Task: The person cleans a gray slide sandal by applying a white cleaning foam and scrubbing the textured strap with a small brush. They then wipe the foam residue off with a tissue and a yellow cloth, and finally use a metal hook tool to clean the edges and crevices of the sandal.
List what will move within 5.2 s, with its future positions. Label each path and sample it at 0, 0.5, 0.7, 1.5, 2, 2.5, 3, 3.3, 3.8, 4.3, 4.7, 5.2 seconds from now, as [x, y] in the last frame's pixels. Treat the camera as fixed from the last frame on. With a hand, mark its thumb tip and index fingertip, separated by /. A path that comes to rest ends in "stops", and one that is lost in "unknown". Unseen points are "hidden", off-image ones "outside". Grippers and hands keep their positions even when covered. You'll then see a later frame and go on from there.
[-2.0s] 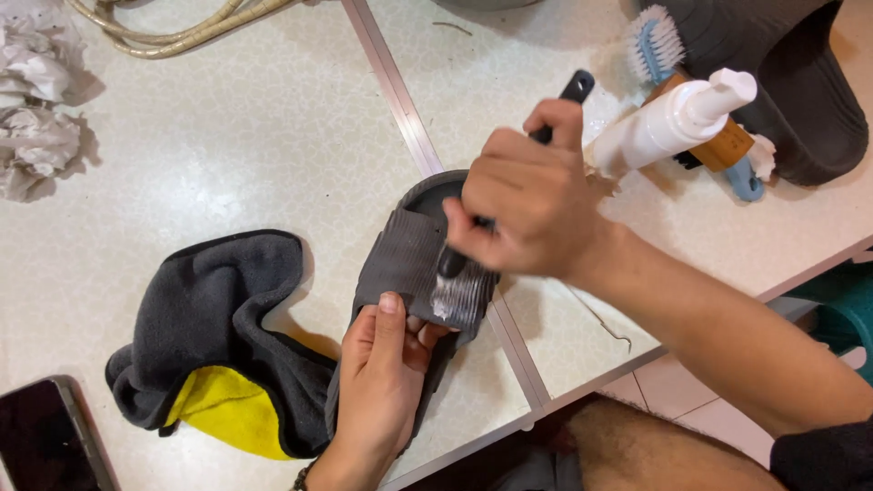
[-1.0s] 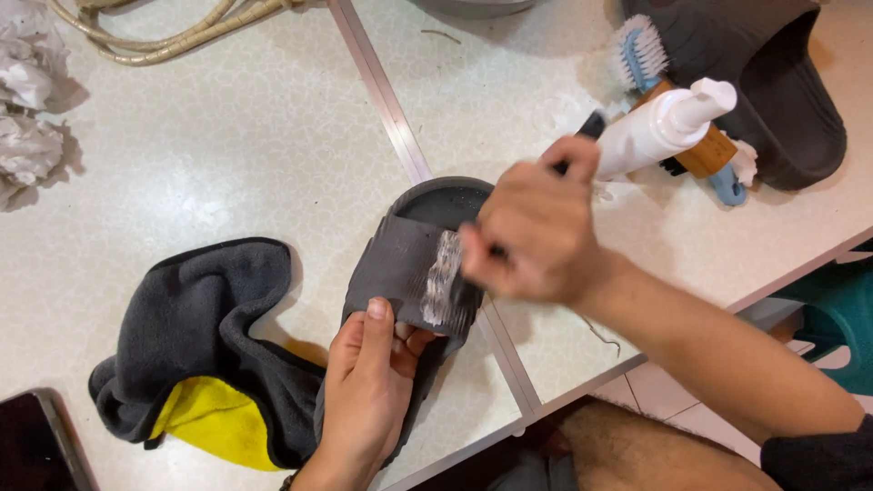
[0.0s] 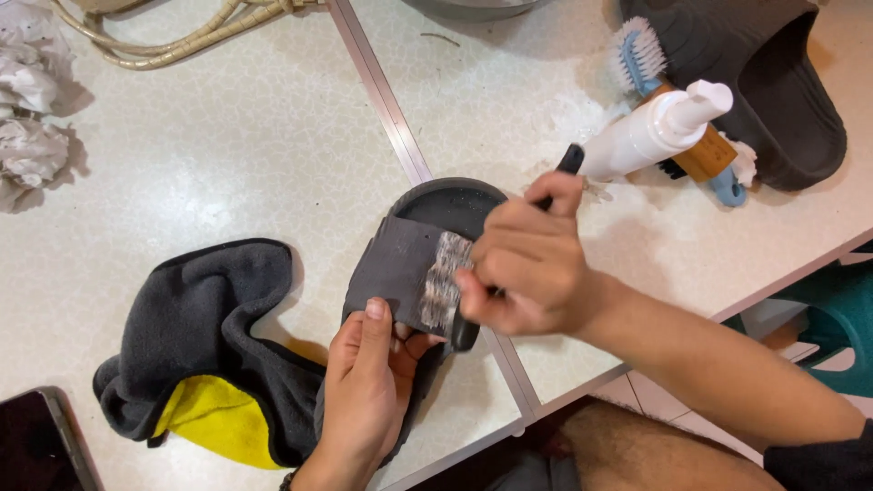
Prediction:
small black brush: [518, 245] [536, 178] [509, 241] [539, 172] [498, 208] [620, 260] [606, 239] stops
crumpled white tissue: [743, 162] [743, 162] [743, 162] [743, 162] [743, 162] [743, 162] [743, 162] [775, 141] [848, 132] [715, 205] [580, 221] [457, 248]
left hand: [374, 302]/[401, 333] [377, 300]/[402, 332] [378, 301]/[401, 335] [379, 304]/[405, 330] [376, 300]/[396, 332] [382, 305]/[400, 331] [379, 306]/[403, 333] [377, 306]/[399, 337] [378, 309]/[401, 336] [380, 308]/[403, 336] [383, 313]/[404, 341] [393, 314]/[407, 347]
right hand: [470, 242]/[501, 272] [488, 182]/[517, 219] [480, 230]/[496, 262] [484, 183]/[515, 222] [442, 213]/[474, 238] [584, 240]/[610, 264] [756, 163]/[760, 158] [775, 165]/[774, 140] outside/[864, 135] [733, 230]/[717, 213] [607, 250]/[603, 240] [476, 265]/[463, 248]

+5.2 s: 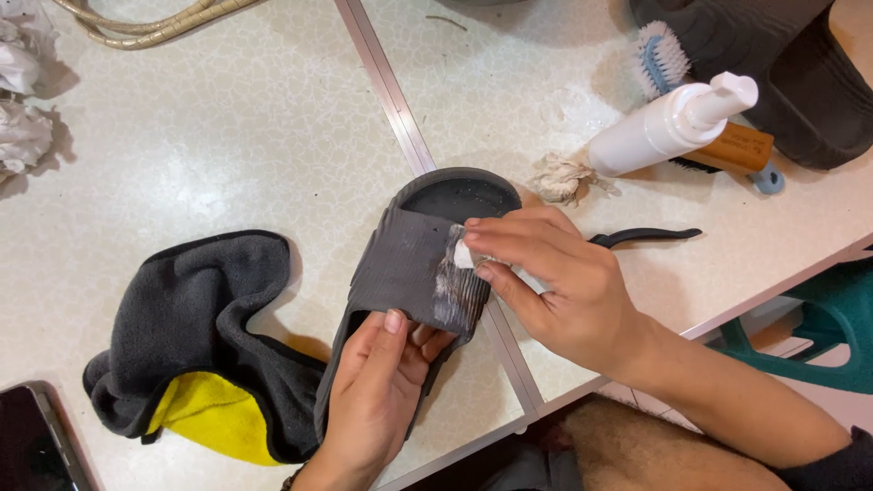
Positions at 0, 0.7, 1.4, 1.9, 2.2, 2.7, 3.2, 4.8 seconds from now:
gray slide sandal: [408, 296] [409, 299] [410, 298] [410, 297] [411, 298] [407, 300] [410, 299] [417, 313]
crumpled white tissue: [467, 254] [466, 253] [473, 214] [458, 275] [464, 260] [451, 274] [464, 281] [800, 201]
left hand: [394, 315]/[408, 350] [397, 315]/[422, 319] [397, 314]/[418, 339] [400, 315]/[427, 321] [399, 314]/[414, 343] [399, 313]/[431, 327] [399, 315]/[432, 332] [244, 386]/[260, 352]
right hand: [481, 266]/[469, 248] [494, 251]/[465, 240] [502, 213]/[472, 197] [489, 277]/[462, 262] [497, 259]/[461, 245] [491, 286]/[433, 278] [488, 288]/[450, 279] [752, 222]/[754, 198]

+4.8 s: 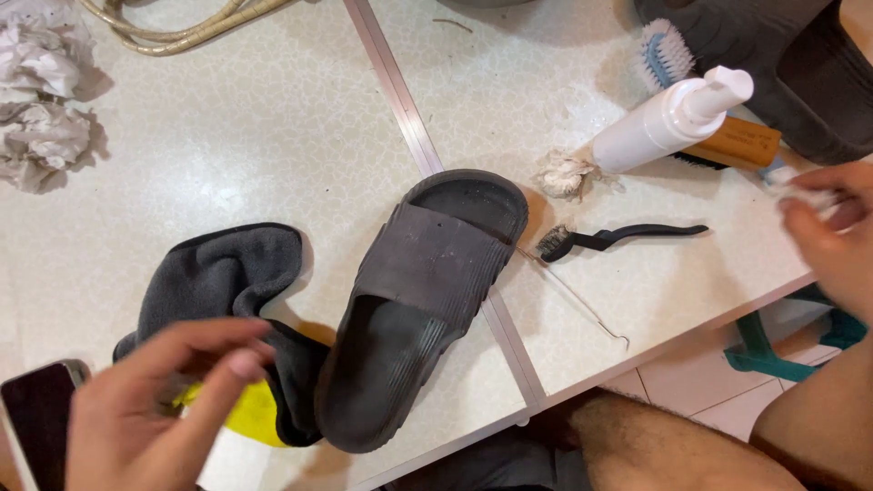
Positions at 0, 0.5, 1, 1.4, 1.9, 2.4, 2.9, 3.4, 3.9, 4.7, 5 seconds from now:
gray slide sandal: [417, 297] [417, 297] [417, 297] [417, 297] [410, 291] [417, 326] [405, 317] [408, 309] [408, 312] [405, 312] [400, 316]
crumpled white tissue: [808, 195] [831, 106] stops
gray and yellow cloth: [225, 316] [228, 345] [391, 361] [565, 378] [507, 364] [515, 350] [504, 331] [520, 315] [515, 315] [506, 310] [509, 288]
left hand: [254, 361]/[270, 332] [214, 327]/[202, 321] unknown

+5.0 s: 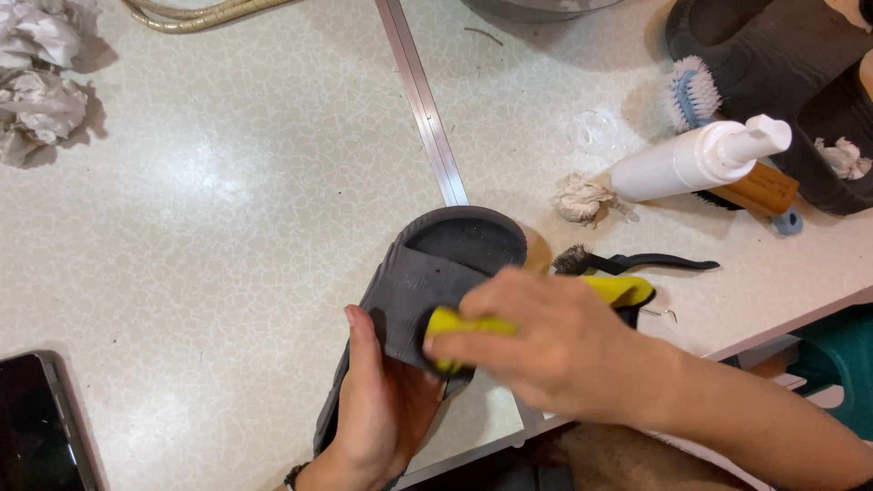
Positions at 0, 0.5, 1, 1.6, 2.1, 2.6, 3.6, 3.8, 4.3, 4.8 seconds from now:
gray and yellow cloth: [546, 327] [560, 324] [569, 318] [560, 336] [558, 336] [562, 337] [569, 342] [574, 334] [579, 334] [576, 323]
left hand: [352, 308]/[435, 272] [347, 309]/[432, 273] [348, 309]/[433, 277] [349, 310]/[436, 276] [352, 307]/[434, 272] [356, 308]/[442, 288] [358, 306]/[441, 290] [356, 305]/[441, 285] [349, 306]/[441, 281] [391, 332]/[440, 291]
right hand: [471, 316]/[445, 316] [513, 273]/[481, 273] [515, 274]/[498, 272] [506, 297]/[479, 312] [496, 302]/[487, 294] [505, 292]/[483, 292] [503, 316]/[491, 322] [492, 306]/[484, 303] [483, 365]/[466, 350] [494, 326]/[480, 314]

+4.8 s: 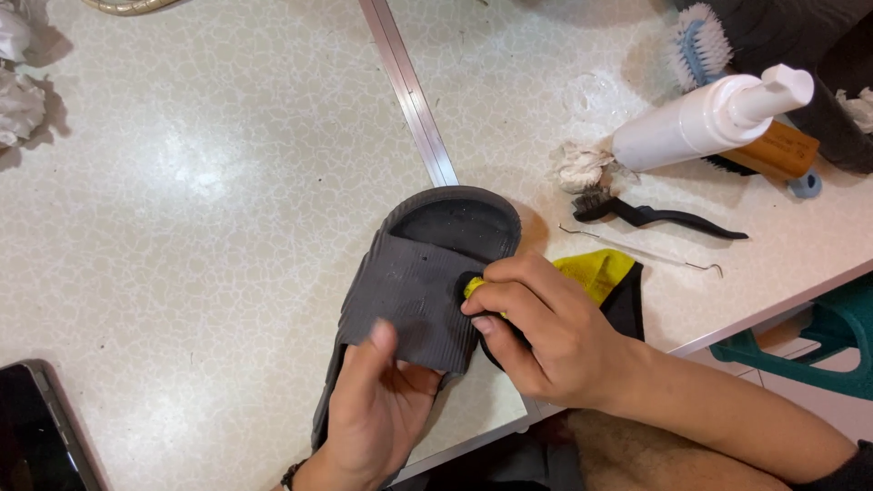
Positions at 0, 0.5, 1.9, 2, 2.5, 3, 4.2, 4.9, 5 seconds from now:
gray and yellow cloth: [573, 311] [575, 310] [576, 300] [574, 298] [581, 288] stops
left hand: [377, 328]/[429, 280] [443, 365]/[433, 365] [457, 365]/[430, 366] [457, 365]/[430, 366] [434, 346]/[403, 399] [448, 368]/[463, 333] [444, 366]/[447, 383] [444, 364]/[445, 389] [444, 363]/[444, 390]
right hand: [485, 317]/[470, 304] [464, 341]/[458, 335] [469, 329]/[466, 324] [473, 334]/[464, 326] [470, 331]/[476, 323] [484, 351]/[472, 334] [467, 347]/[468, 329] [481, 324]/[467, 322] [488, 331]/[465, 328]

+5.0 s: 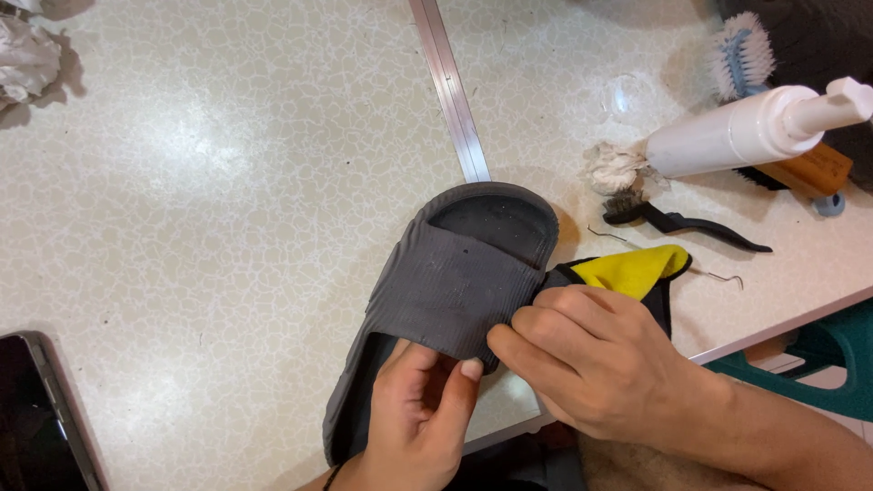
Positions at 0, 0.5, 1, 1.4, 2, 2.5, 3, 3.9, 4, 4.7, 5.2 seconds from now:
right hand: [524, 327]/[498, 324] [523, 333]/[490, 321] [529, 326]/[495, 318] [528, 324]/[495, 317] [526, 324]/[496, 320] [525, 324]/[502, 319] [519, 327]/[501, 323] [525, 325]/[508, 315] [520, 334]/[501, 325] [520, 335]/[500, 324] [530, 353]/[509, 337]

